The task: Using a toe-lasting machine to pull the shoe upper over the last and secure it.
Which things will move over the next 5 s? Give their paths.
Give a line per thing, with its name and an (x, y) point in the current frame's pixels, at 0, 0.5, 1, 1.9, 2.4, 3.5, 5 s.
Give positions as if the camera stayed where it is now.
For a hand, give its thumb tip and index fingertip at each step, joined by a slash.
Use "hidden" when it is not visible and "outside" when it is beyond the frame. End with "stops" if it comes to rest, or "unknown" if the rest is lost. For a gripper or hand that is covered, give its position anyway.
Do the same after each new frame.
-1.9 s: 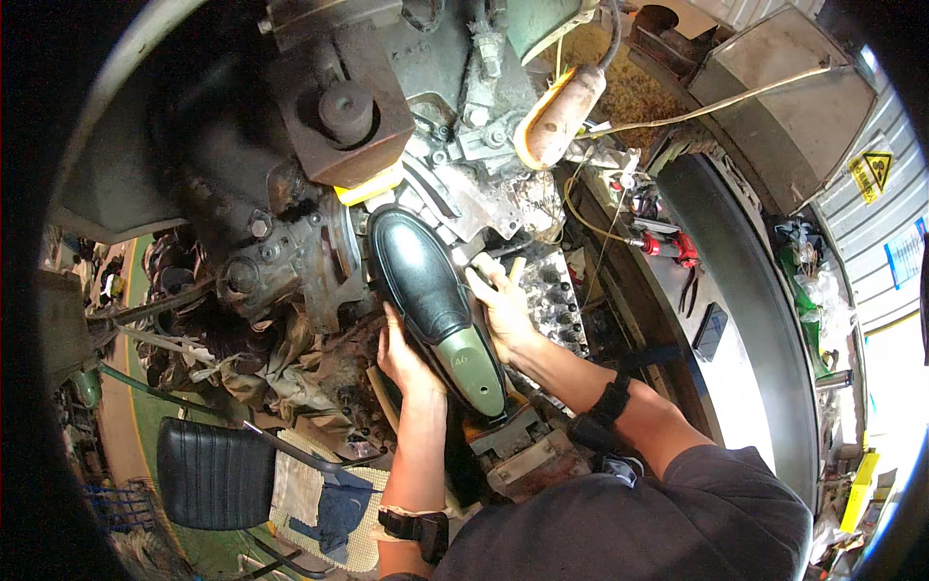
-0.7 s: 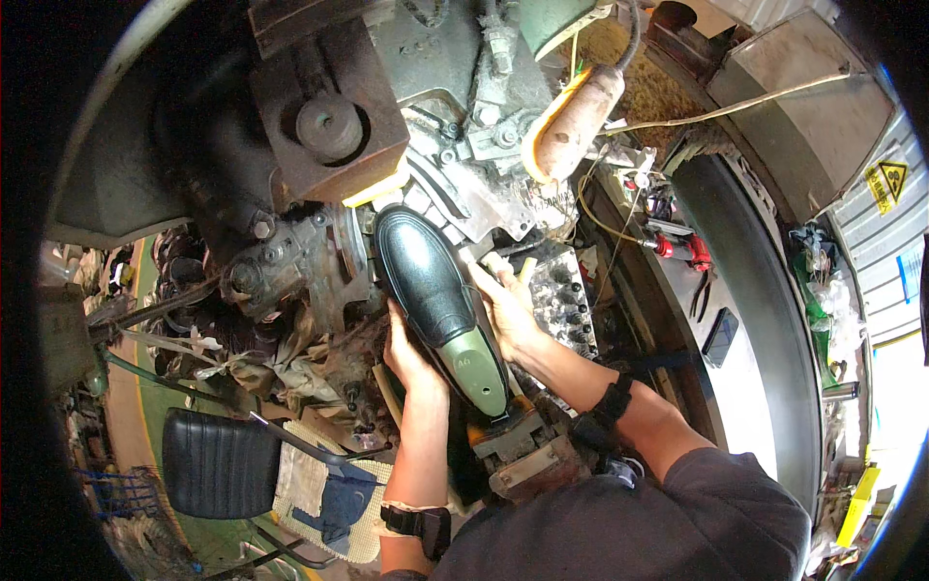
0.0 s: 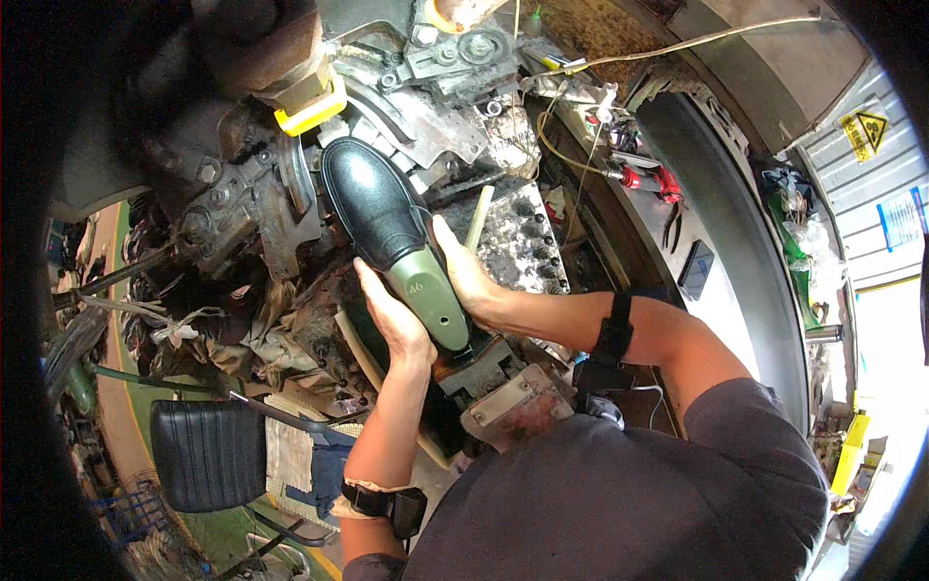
black loafer on green last: (392, 241) (379, 247) (379, 247) (684, 319) (760, 426) (806, 494) (806, 494)
left hand: (355, 264)/(387, 237) (423, 321)/(428, 309) (379, 414)/(353, 390) (594, 176)/(590, 180) (661, 331)/(654, 321) (663, 294)/(664, 249) (670, 237)/(649, 225)
right hand: (442, 216)/(400, 233) (432, 242)/(442, 212) (462, 301)/(462, 285) (683, 392)/(744, 324) (757, 452)/(743, 446) (703, 425)/(707, 425) (729, 334)/(732, 322)

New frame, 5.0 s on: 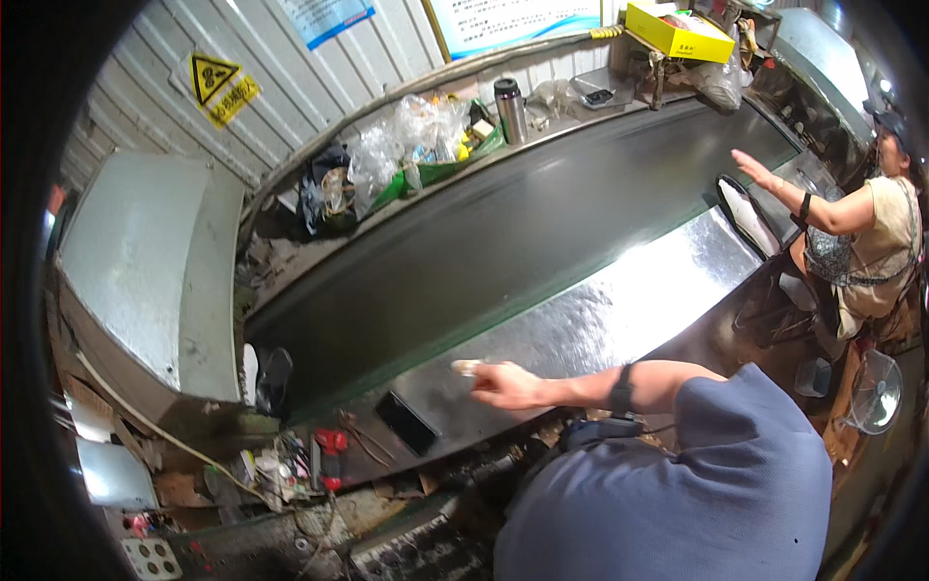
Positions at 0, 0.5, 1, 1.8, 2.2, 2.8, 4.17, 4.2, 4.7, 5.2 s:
black shoe on last with white insole: hidden (476, 448) (670, 178) (689, 162) stops
black leather shoe upper: (274, 379) (274, 379) (274, 379) hidden hidden hidden (578, 350) (577, 349) (529, 323) (499, 316)
green shoe last with white insole: (250, 375) (250, 375) (250, 375) (250, 375) (250, 375) (250, 375) (250, 375) (250, 375) (250, 375) (273, 363)
left hand: (364, 547)/(362, 539) (448, 484)/(450, 477) (437, 470)/(434, 465) (417, 382)/(405, 371) (375, 341)/(356, 327) (339, 342)/(317, 328) (556, 362)/(552, 330) (556, 365)/(552, 331) (526, 338)/(516, 306) (278, 386)/(260, 391)
right hand: (480, 395)/(468, 376) (493, 382)/(478, 375) (673, 184)/(684, 172) (589, 397)/(567, 355) (563, 379)/(569, 342) (564, 373)/(574, 339) (618, 391)/(615, 369) (620, 392)/(616, 370) (618, 370)/(614, 353) (595, 376)/(604, 361)

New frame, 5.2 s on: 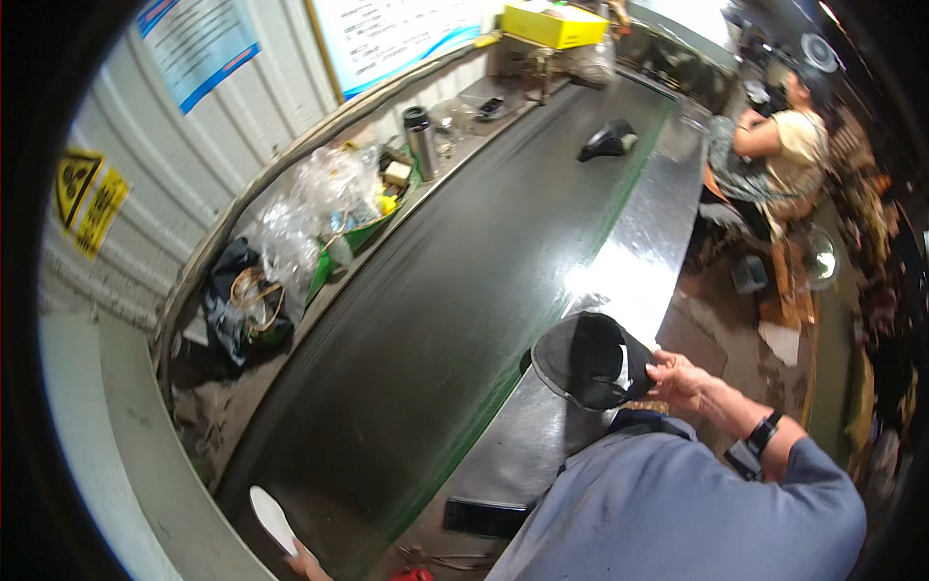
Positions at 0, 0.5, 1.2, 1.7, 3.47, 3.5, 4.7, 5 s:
black leather shoe upper: (592, 362) (592, 338) (604, 319) (562, 406) outside outside outside outside
green shoe last with white insole: (273, 520) (283, 519) (592, 403) (622, 413) outside outside outside outside
left hand: (290, 540)/(276, 554) (312, 523)/(300, 525) (619, 425)/(630, 402) (503, 397)/(500, 399) outside outside outside outside
right hand: (647, 369)/(637, 354) (649, 339)/(631, 350) (672, 313)/(653, 318) (634, 427)/(627, 421) outside outside outside outside

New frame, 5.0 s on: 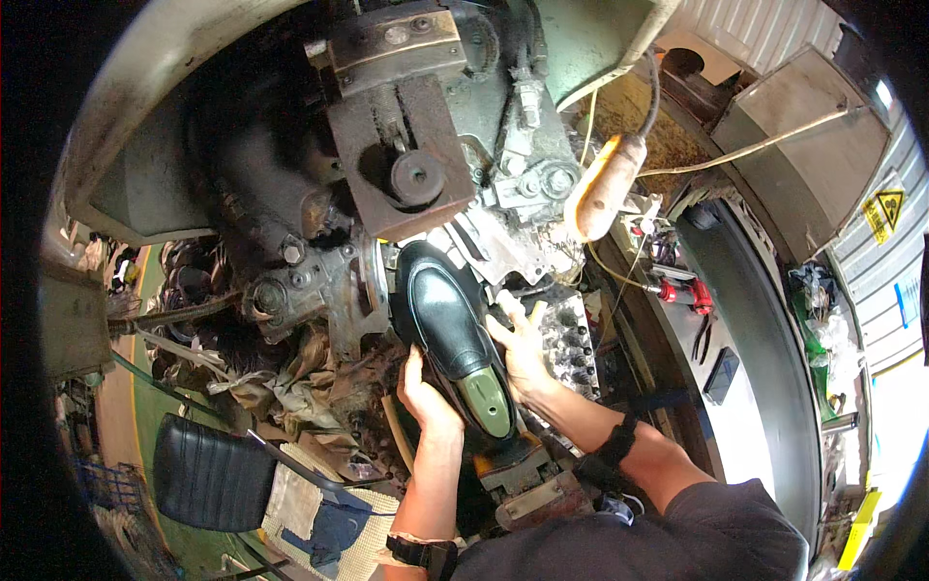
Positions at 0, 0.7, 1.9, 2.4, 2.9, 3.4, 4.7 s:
green shoe last with white insole: (482, 395) (486, 396) (480, 387) (480, 387) (475, 372) (467, 370) (454, 374)
left hand: (412, 348)/(426, 336) (412, 341)/(434, 327) (382, 445)/(383, 453) (358, 434)/(348, 432) (511, 373)/(435, 331) (497, 375)/(430, 337) (459, 413)/(430, 386)
right hand: (487, 318)/(498, 291) (491, 305)/(492, 296) (584, 400)/(585, 403) (574, 336)/(593, 310) (546, 377)/(548, 365) (545, 375)/(541, 353) (552, 369)/(552, 362)

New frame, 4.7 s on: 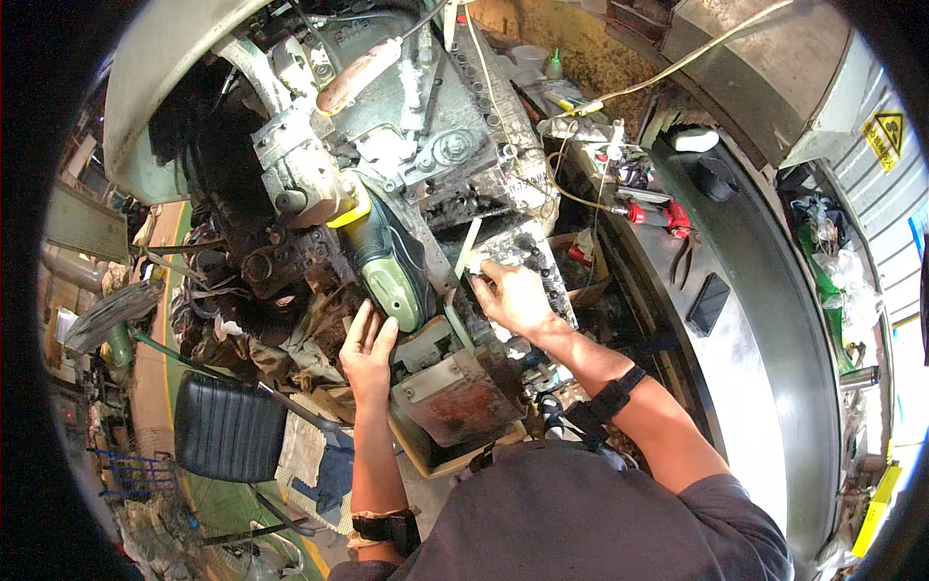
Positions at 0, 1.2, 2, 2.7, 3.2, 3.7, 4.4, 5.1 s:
black leather shoe upper: (380, 244) (364, 242) (570, 415) (815, 412) (777, 541) (824, 525) stops
green shoe last with white insole: (389, 288) (380, 281) (610, 495) (812, 450) (770, 550) (824, 526) stops
black leather shoe upper: (713, 177) (713, 177) (713, 177) (713, 177) (713, 177) (741, 210) (771, 373) (777, 424)
green shoe last with white insole: (694, 139) (694, 139) (694, 139) (694, 139) (694, 139) (694, 139) (758, 253) (785, 335)
left hand: (391, 322)/(371, 301) (351, 328)/(352, 315) (548, 349)/(537, 286) (750, 334)/(740, 348) (692, 320)/(687, 311) (715, 217)/(738, 201) (690, 188)/(682, 159) (752, 343)/(766, 344)
right hand: (479, 280)/(482, 274) (389, 319)/(411, 235) (565, 451)/(610, 406) (735, 451)/(751, 434) (741, 575)/outside (754, 408)/(756, 407) (752, 406)/(749, 406) (756, 462)/(754, 451)

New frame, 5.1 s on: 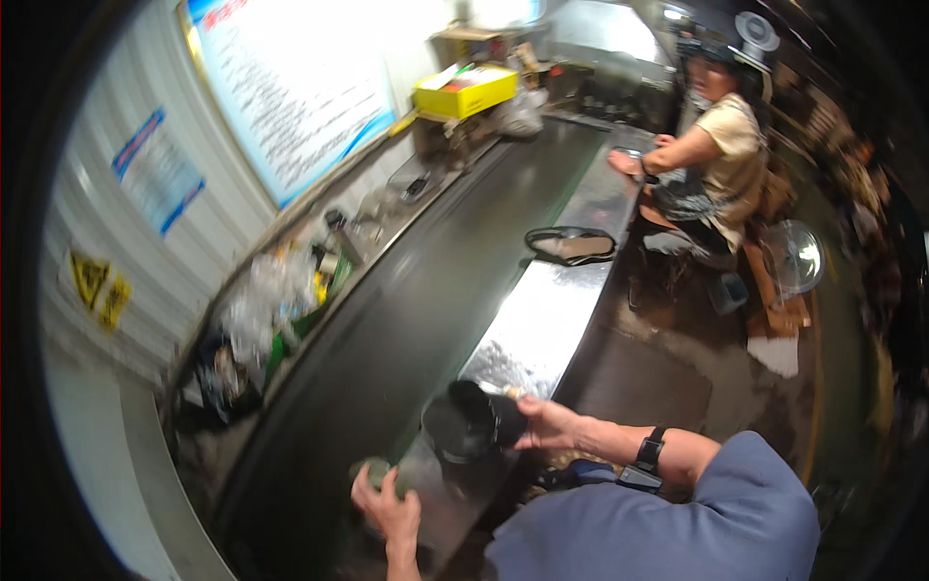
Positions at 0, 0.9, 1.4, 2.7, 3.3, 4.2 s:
black leather shoe upper: (470, 424) (468, 461) (488, 462) outside outside outside
green shoe last with white insole: (374, 476) (507, 470) (534, 469) outside outside outside
left hand: (404, 494)/(394, 475) (414, 450)/(412, 452) (435, 449)/(436, 463) unknown
right hand: (517, 399)/(504, 401) (533, 489)/(520, 476) (546, 484)/(525, 453) outside unknown

